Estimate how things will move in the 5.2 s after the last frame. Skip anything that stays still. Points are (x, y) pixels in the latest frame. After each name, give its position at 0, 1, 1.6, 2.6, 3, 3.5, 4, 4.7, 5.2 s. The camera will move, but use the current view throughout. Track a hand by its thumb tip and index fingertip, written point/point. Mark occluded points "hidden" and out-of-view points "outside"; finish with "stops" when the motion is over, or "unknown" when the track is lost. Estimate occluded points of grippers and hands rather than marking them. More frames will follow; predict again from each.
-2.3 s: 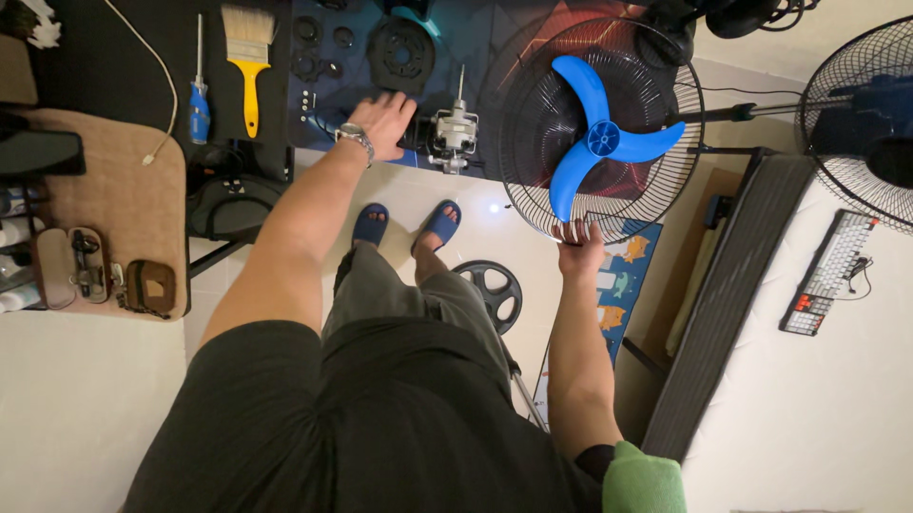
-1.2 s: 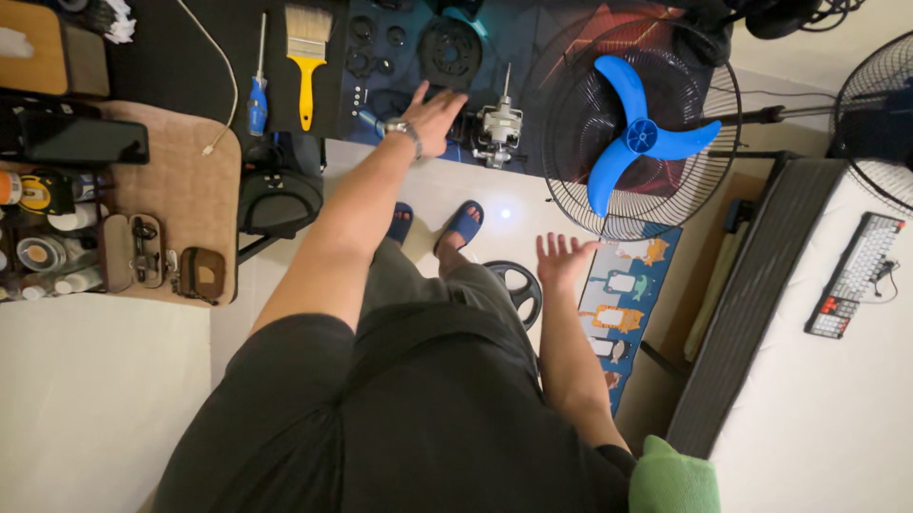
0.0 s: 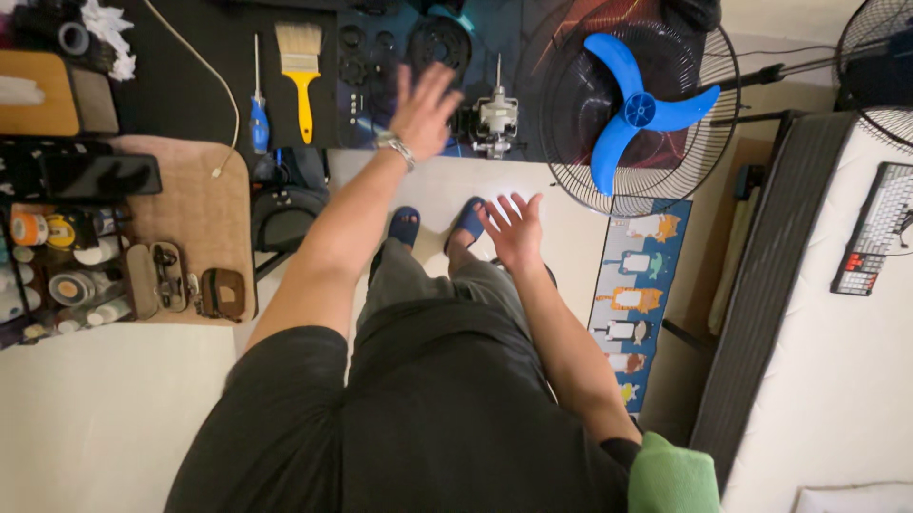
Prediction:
fan stand with round black base: (529, 283) (529, 283) (529, 283) (529, 283) (529, 283) (529, 283) (529, 283) (558, 357) (612, 432)
black cone-shaped pole cover: hidden hidden hidden hidden hidden hidden (597, 399) (643, 467) outside
left hand: (443, 126)/(458, 92) (388, 90)/(400, 78) (399, 112)/(399, 109) (429, 140)/(422, 103) (476, 233)/(486, 200) (542, 261)/(563, 293) (595, 402)/(604, 390) (605, 421)/(617, 427) outside
right hand: (542, 197)/(512, 195) (448, 120)/(438, 127) (461, 107)/(442, 110) (467, 168)/(466, 173) (510, 185)/(462, 173) (500, 301)/(523, 271) (503, 420)/(502, 418) (497, 499)/(492, 495) (565, 449)/(577, 449)

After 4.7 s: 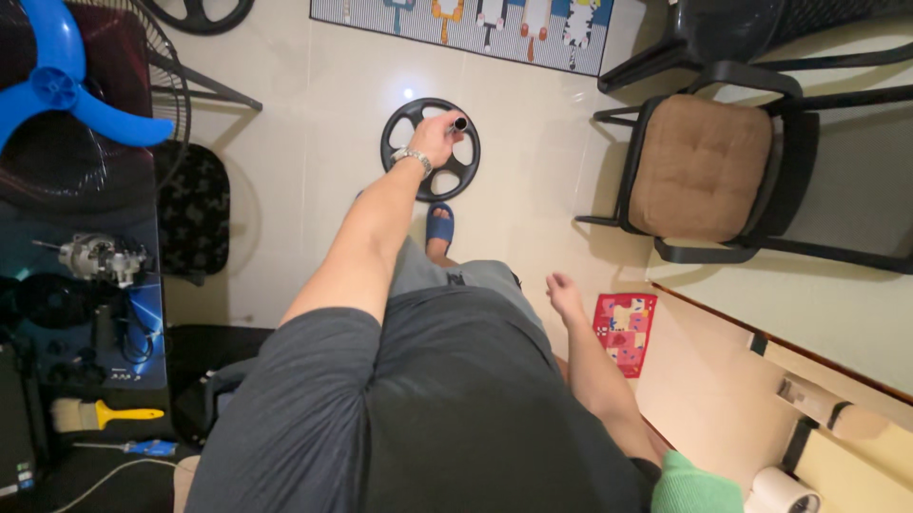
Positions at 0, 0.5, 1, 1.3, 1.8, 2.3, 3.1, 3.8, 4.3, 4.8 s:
fan stand with round black base: (437, 145) (453, 135) (464, 113) (451, 122) (423, 134) (427, 164) (431, 157) (434, 151) (427, 164) (427, 164)
ribbed black locking collar: hidden hidden (488, 42) (464, 38) (464, 51) (461, 76) (494, 99) (495, 83) (496, 82) (510, 105)
black cone-shaped pole cover: (408, 159) (446, 138) (453, 141) (441, 148) (407, 155) (414, 183) (412, 175) (412, 171) (408, 184) (403, 182)
left hand: (454, 133)/(464, 117) (529, 58)/(515, 46) outside (461, 91)/(475, 34) (471, 93)/(471, 71) (477, 91)/(464, 75) (490, 147)/(485, 126) (483, 155)/(486, 132) (500, 136)/(499, 110) (516, 163)/(498, 136)
right hand: (544, 268)/(549, 265) (483, 189)/(500, 165) (440, 66)/(456, 73) (423, 74)/(429, 75) (415, 94)/(418, 71) (401, 108)/(433, 63) (439, 113)/(456, 84) (429, 113)/(445, 82) (437, 114)/(462, 84) (438, 139)/(443, 106)

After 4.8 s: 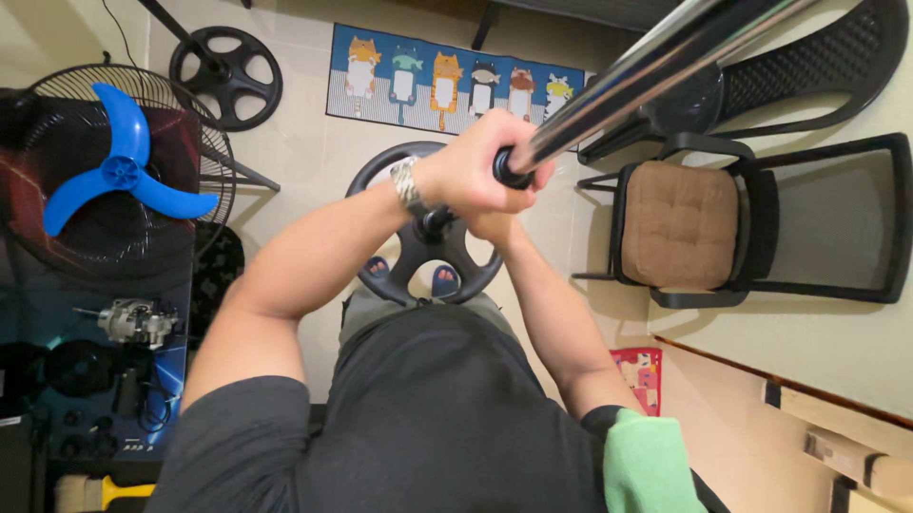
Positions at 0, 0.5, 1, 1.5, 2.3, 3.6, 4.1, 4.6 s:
fan stand with round black base: (447, 215) (456, 200) (473, 199) (490, 197) (468, 206) (442, 217) (447, 211) (445, 207)
ribbed black locking collar: (512, 167) (502, 175) (542, 139) (546, 134) (562, 49) hidden (372, 102) (355, 181)
black cone-shaped pole cover: (434, 224) (447, 204) (464, 207) (477, 210) (456, 224) (436, 237) stops
left hand: (532, 192)/(517, 173) (517, 203)/(540, 181) (553, 248)/(520, 184) (527, 215)/(502, 182) (595, 116)/(587, 72) unknown
right hand: (456, 194)/(458, 168) (469, 168)/(477, 146) (499, 159)/(510, 163) (501, 142)/(510, 162) (462, 162)/(472, 179) (429, 185)/(441, 197) (438, 178)/(450, 182) (439, 169)/(448, 169)

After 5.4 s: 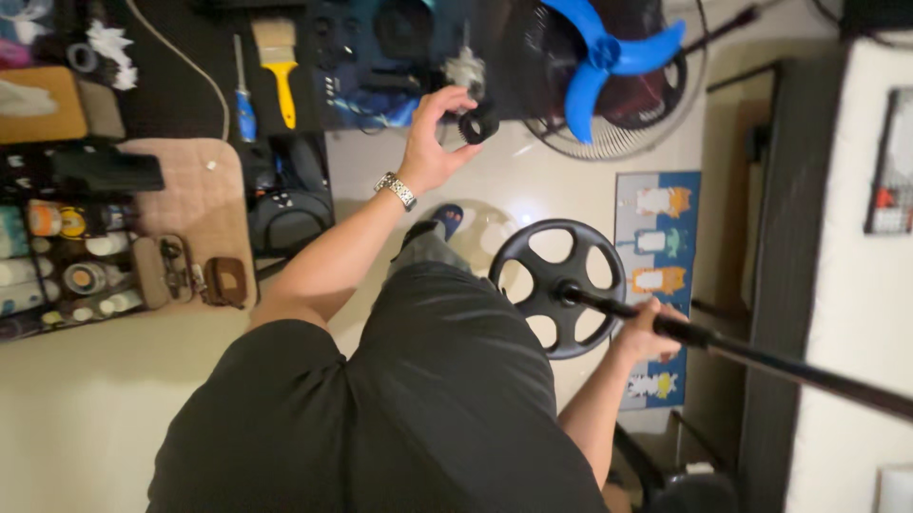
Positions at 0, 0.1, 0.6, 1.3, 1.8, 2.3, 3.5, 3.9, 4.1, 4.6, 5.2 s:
fan stand with round black base: (606, 306) (603, 289) (602, 252) (653, 238) (758, 320) (755, 390) (628, 337) (605, 336) (605, 348) (629, 372) (610, 333)
ribbed black locking collar: (478, 124) (460, 94) outside (451, 6) stops
black cone-shaped pole cover: (568, 292) (565, 275) (562, 229) (618, 209) (665, 292) (733, 377) outside outside outside (744, 402) (524, 106)
left hand: (474, 145)/(465, 97) (456, 119)/(438, 64) (451, 8)/outside (579, 90)/(586, 72) (636, 310)/(694, 291) (706, 390)/(754, 380) outside unknown
right hand: (653, 300)/(658, 310) (656, 287)/(661, 298) (658, 253)/(665, 264) (728, 252)/(724, 271) (858, 341)/(842, 358) (850, 399)/(842, 409) (614, 324)/(629, 327) (587, 322)/(602, 325) (587, 331)/(602, 335) (607, 343)/(615, 347) (585, 305)/(603, 303)

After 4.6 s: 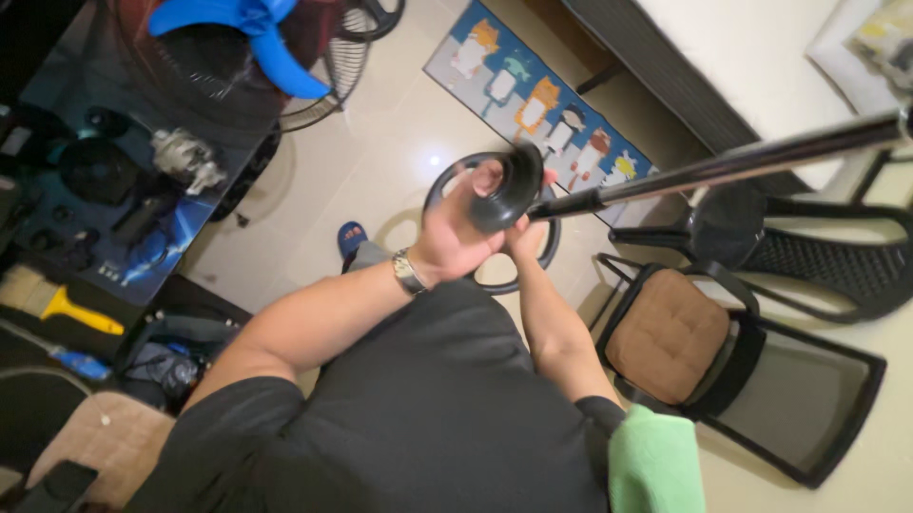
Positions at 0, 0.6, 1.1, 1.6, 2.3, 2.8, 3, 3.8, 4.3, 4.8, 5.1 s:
fan stand with round black base: (542, 211) (491, 204) (459, 191) (437, 179) (440, 172) (442, 159) (445, 145) (443, 79) (460, 68) (534, 98) (536, 113)
black cone-shaped pole cover: (506, 190) (190, 139) (60, 54) (69, 62) (80, 72) stops
left hand: (468, 179)/(522, 160) (226, 148)/(165, 126) (84, 64)/(31, 47) (82, 62)/(83, 74) (84, 69)/(43, 65) (267, 242)/(266, 241) (252, 330)/(254, 333) (343, 311)/(345, 311) (312, 298)/(312, 302) (304, 121)/(307, 114) (515, 91)/(527, 62)
right hand: (505, 210)/(516, 205) (454, 205)/(466, 189) (433, 188)/(445, 173) (430, 174)/(439, 161) (431, 170)/(439, 153) (431, 156)/(439, 141) (428, 140)/(436, 128) (416, 89)/(419, 72) (429, 82)/(432, 65) (500, 102)/(515, 89) (523, 122)/(539, 116)

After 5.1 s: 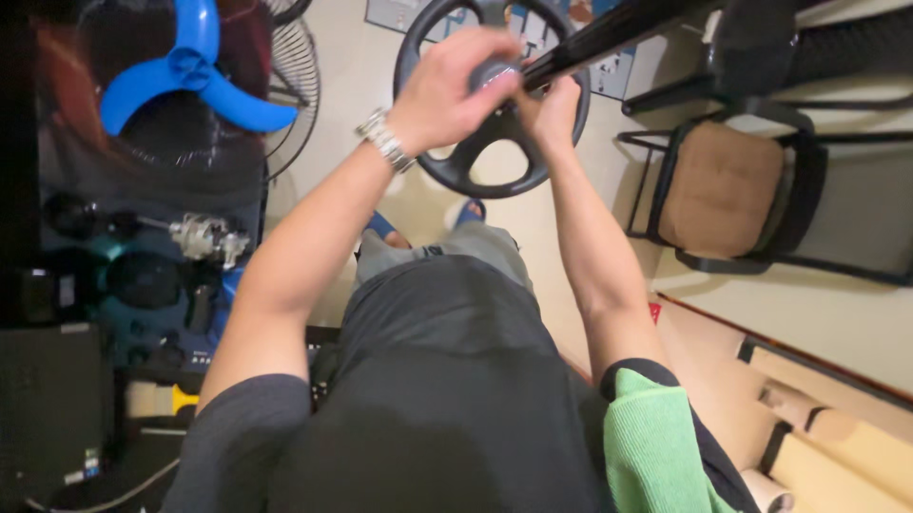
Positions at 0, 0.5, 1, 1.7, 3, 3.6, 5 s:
fan stand with round black base: (531, 78) (597, 128) (634, 131) (689, 105) (782, 124) (696, 131) (667, 172)
left hand: (510, 88)/(513, 51) (739, 63)/(712, 65) (800, 81)/(791, 87) (776, 141)/(794, 100) (714, 32)/(691, 68) (881, 12)/(827, 50) (814, 89)/(814, 94)
right hand: (513, 80)/(528, 65) (607, 130)/(616, 126) (592, 175)/(591, 167) (701, 141)/(703, 129) (780, 165)/(798, 148) (657, 164)/(646, 161) (599, 141)/(611, 156)

